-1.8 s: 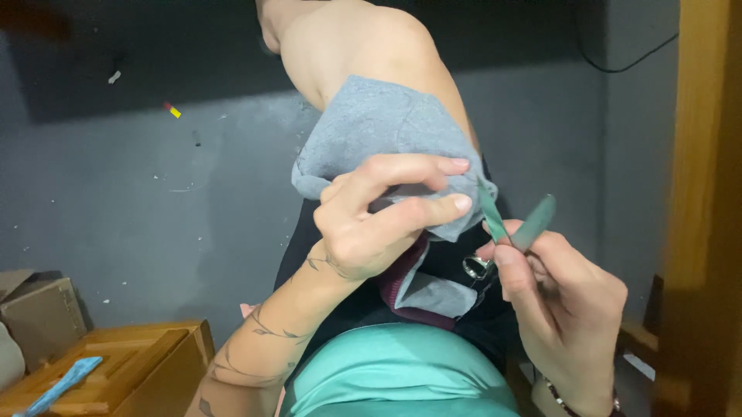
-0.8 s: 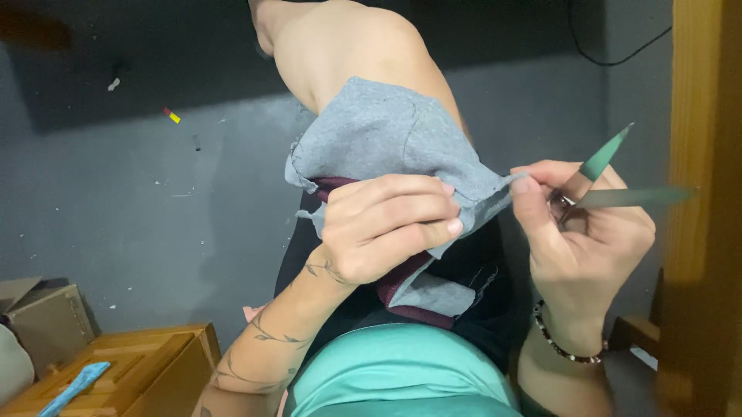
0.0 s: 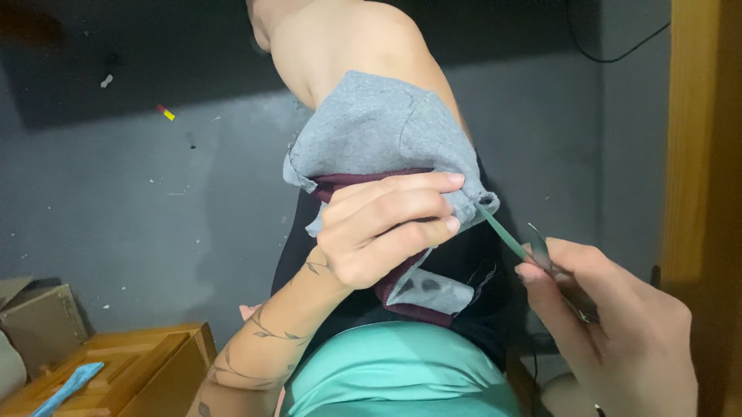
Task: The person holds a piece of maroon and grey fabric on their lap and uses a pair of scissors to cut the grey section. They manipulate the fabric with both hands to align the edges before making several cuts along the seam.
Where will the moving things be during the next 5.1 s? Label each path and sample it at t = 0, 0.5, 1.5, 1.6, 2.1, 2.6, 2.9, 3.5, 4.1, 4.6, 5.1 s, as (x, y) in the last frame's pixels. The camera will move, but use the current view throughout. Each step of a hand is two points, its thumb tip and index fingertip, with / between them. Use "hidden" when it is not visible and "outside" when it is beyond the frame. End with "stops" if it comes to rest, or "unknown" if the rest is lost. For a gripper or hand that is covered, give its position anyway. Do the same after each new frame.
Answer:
grey and maroon fabric: (385, 169) (384, 169) (389, 171) (389, 173) (390, 172) (391, 172) (392, 172) (399, 182) (415, 203) stops
metal scissors: (547, 273) (548, 270) (578, 238) (559, 227) (556, 212) (544, 212) (585, 229) (552, 220) (549, 183) (535, 202) (584, 187)
left hand: (443, 220)/(452, 220) (444, 216)/(452, 217) (458, 205)/(454, 222) (465, 212)/(455, 227) (461, 222)/(461, 226) (464, 225)/(464, 233) (438, 183)/(448, 201) (456, 176)/(455, 166) (440, 167)/(438, 175) (474, 184)/(462, 187) (441, 168)/(426, 197)
right hand: (529, 277)/(532, 259) (534, 272)/(535, 258) (539, 221)/(559, 220) (514, 212)/(523, 209) (517, 198)/(525, 205) (518, 194)/(512, 213) (552, 207)/(543, 229) (468, 209)/(503, 156) (488, 181)/(497, 164) (495, 192)/(495, 209) (564, 169)/(549, 179)

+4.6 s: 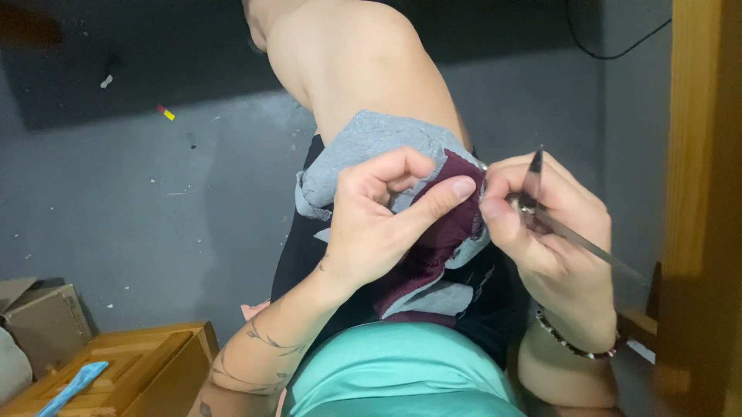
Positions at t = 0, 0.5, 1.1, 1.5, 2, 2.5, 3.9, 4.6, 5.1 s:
grey and maroon fabric: (412, 208) (412, 211) (413, 211) (410, 200) (407, 197) (396, 189) (407, 205) (410, 197) (403, 200)
metal scissors: (529, 204) (578, 188) (541, 211) (540, 206) (546, 204) (551, 211) (562, 279) (588, 255) (571, 233)
left hand: (467, 187)/(455, 190) (435, 171)/(420, 200) (427, 167)/(410, 200) (450, 212)/(435, 217) (437, 214)/(436, 215) (443, 240)/(450, 240) (466, 244)/(475, 244) (433, 214)/(440, 252) (445, 256)/(433, 276)
right hand: (489, 194)/(489, 211) (558, 171)/(544, 180) (474, 218)/(480, 189) (495, 193)/(492, 197) (503, 185)/(498, 187) (521, 205)/(509, 179) (535, 281)/(530, 259) (554, 234)/(561, 204) (540, 206)/(536, 206)

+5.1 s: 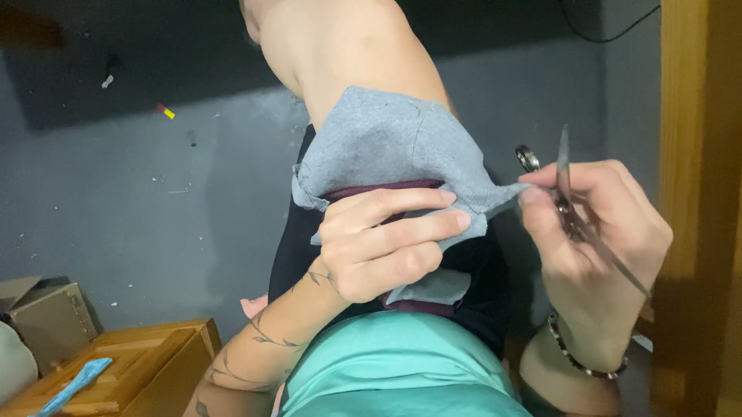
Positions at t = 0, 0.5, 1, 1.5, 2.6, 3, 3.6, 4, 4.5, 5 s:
metal scissors: (566, 211) (545, 202) (548, 278) (550, 275) (545, 269) (510, 234) (543, 212) (538, 170) (559, 213) (516, 182)
left hand: (434, 232)/(425, 255) (419, 232)/(398, 258) (408, 231)/(377, 267) (415, 230)/(380, 267) (410, 223)/(375, 263) (418, 197)/(377, 234) (418, 214)/(393, 254) (389, 218)/(375, 245) (422, 196)/(369, 213) (394, 145)/(402, 145)
right hand: (534, 185)/(530, 185) (522, 184)/(521, 169) (530, 274)/(510, 243) (531, 271)/(507, 239) (517, 259)/(501, 233) (497, 227)/(493, 203) (486, 214)/(501, 184) (505, 153)/(507, 164) (490, 202)/(515, 184) (484, 169)/(487, 186)

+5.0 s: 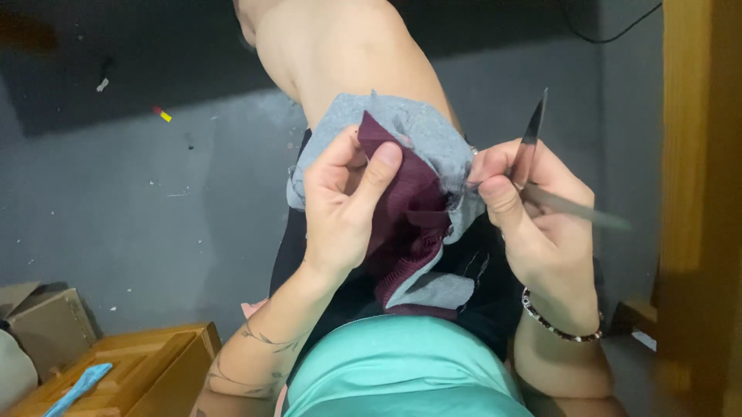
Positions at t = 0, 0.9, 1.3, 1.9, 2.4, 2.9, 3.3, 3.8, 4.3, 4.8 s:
grey and maroon fabric: (406, 197) (412, 213) (399, 207) (401, 227) (424, 196) (393, 170) (396, 175) (403, 166) (401, 162) (404, 159)
metal scissors: (519, 188) (504, 121) (520, 102) (534, 155) (527, 168) (431, 191) (447, 218) (484, 218) (523, 207) (550, 231)
left hand: (395, 152)/(403, 151) (434, 164)/(434, 153) (402, 127)/(410, 132) (459, 110)/(455, 122) (568, 13)/outside outside (403, 47)/(434, 23) (392, 119)/(388, 141) (362, 115)/(377, 147) (400, 157)/(340, 185)
right hand: (487, 175)/(490, 191) (460, 110)/(460, 117) (488, 114)/(485, 67) (535, 130)/(508, 139) (527, 164)/(519, 118) (429, 200)/(434, 175) (442, 251)/(437, 190) (455, 239)/(450, 190) (499, 215)/(517, 198) (463, 235)/(497, 223)

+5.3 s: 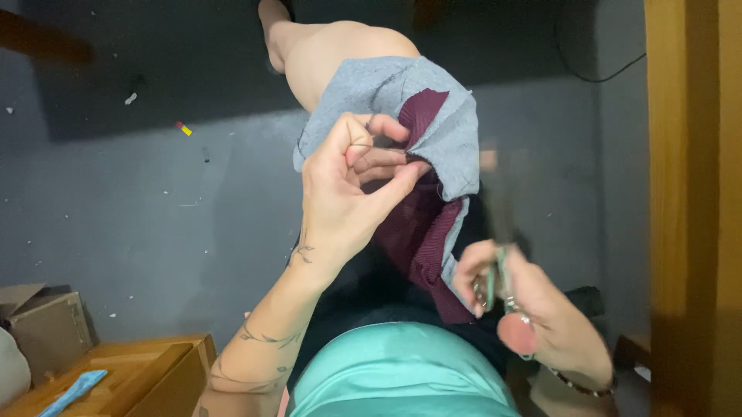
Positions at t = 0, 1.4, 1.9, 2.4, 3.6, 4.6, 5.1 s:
grey and maroon fabric: (417, 168) (407, 182) (407, 182) (407, 182) (397, 204) (401, 202) (399, 208)
metal scissors: (503, 257) (579, 168) (683, 178) outside outside stops
left hand: (421, 171)/(358, 170) (245, 142)/(240, 176) (337, 164)/(325, 144) (406, 128)/(403, 83) (423, 217)/(393, 143) (344, 220)/(362, 234) (346, 236)/(337, 219)
right hand: (509, 263)/(465, 294) (513, 224)/(538, 174) unknown

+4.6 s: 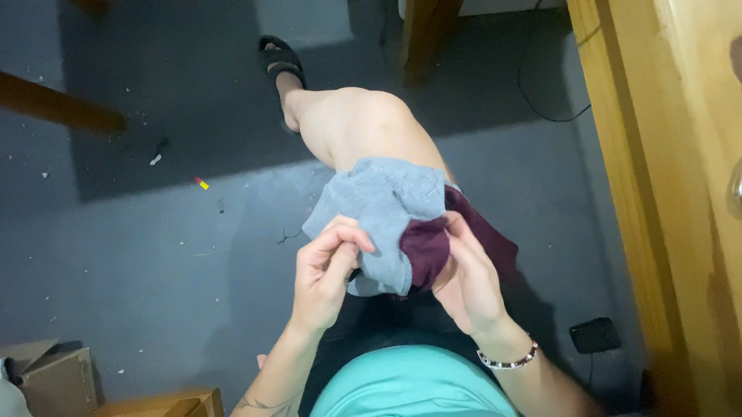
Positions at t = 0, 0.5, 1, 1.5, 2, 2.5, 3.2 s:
grey and maroon fabric: (403, 226) (402, 232) (389, 236) (382, 236) (357, 239) (343, 229) (329, 291)
left hand: (355, 243)/(371, 254) (358, 257)/(349, 243) (357, 283)/(358, 242) (375, 244)/(354, 206) (337, 233)/(264, 159) (328, 230)/(284, 191) (277, 225)/(324, 184)
right hand: (444, 227)/(430, 217) (400, 248)/(384, 238) (373, 261)/(380, 218) (355, 324)/(347, 324) (318, 193)/(321, 123) (345, 158)/(329, 141) (304, 286)/(292, 255)

